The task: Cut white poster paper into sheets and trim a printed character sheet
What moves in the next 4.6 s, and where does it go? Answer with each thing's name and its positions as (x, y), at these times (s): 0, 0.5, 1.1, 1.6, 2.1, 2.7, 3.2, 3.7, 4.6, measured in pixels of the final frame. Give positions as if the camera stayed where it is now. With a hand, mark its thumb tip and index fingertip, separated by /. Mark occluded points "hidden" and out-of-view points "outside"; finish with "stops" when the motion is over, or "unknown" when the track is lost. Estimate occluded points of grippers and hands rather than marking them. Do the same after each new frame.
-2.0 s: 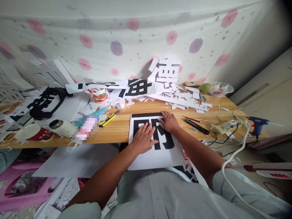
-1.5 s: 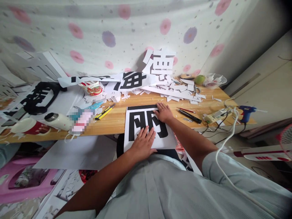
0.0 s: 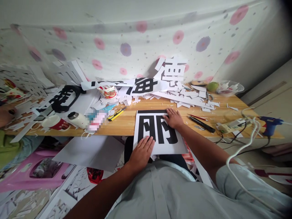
left hand: (148, 151)/(155, 142) (141, 151)/(151, 143) (159, 155)/(163, 143) (154, 148)/(164, 140) (156, 144)/(163, 135) (160, 119)/(158, 111) (154, 113)/(151, 106) (148, 112)/(143, 106) (146, 111)/(143, 106)

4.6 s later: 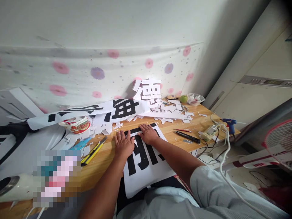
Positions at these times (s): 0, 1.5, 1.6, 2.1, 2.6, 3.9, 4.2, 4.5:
red pencil: (183, 130) (183, 130) (183, 130) (183, 130) (183, 130) (181, 130) (180, 128) (181, 123)
left hand: (133, 137)/(128, 131) (133, 137)/(124, 132) (133, 137)/(125, 131) (132, 137)/(123, 132) (148, 133)/(149, 127) (156, 133)/(151, 126) (156, 134)/(149, 123) (156, 135)/(149, 123)
right hand: (139, 133)/(140, 125) (149, 131)/(151, 124) (150, 132)/(152, 124) (151, 132)/(154, 124) (152, 132)/(154, 124) (183, 130)/(178, 127) (181, 129)/(178, 128) (184, 126)/(177, 126)

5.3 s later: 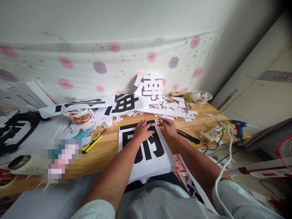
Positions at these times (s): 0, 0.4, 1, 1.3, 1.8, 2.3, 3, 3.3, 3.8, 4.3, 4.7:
red pencil: (166, 121) (157, 121) (154, 121) stops
left hand: (154, 132)/(151, 124) (154, 132)/(152, 123) (134, 131)/(137, 123) (134, 131)/(137, 123) (134, 132)/(137, 122) (136, 132)/(137, 123) (136, 132)/(137, 122) (136, 132)/(137, 122) (136, 132)/(137, 123) (137, 131)/(139, 129) (137, 131)/(140, 129)
right hand: (160, 119)/(159, 119) (153, 121)/(151, 121) (153, 127)/(150, 124) stops

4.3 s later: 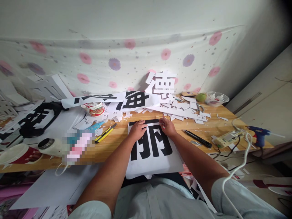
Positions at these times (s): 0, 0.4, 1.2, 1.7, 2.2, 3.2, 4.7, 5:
left hand: (145, 128)/(148, 125) (145, 128)/(148, 126) (145, 128)/(148, 126) (145, 128)/(148, 126) (145, 128)/(148, 126) (141, 127)/(146, 118) stops

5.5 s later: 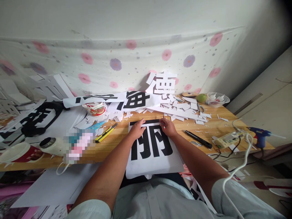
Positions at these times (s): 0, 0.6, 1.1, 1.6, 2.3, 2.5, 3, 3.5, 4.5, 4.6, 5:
red pencil: (163, 119) (163, 119) (163, 119) (163, 119) (163, 119) (162, 119) (158, 121) (157, 122) stops
left hand: (144, 127)/(146, 118) (142, 127)/(145, 118) (144, 127)/(146, 118) (146, 128)/(148, 125) (149, 131)/(148, 125) stops
right hand: (161, 125)/(159, 121) (161, 125)/(159, 121) (161, 125)/(159, 121) (161, 125)/(159, 121) (161, 122)/(159, 121) (158, 118)/(157, 115) (152, 119)/(152, 123) stops

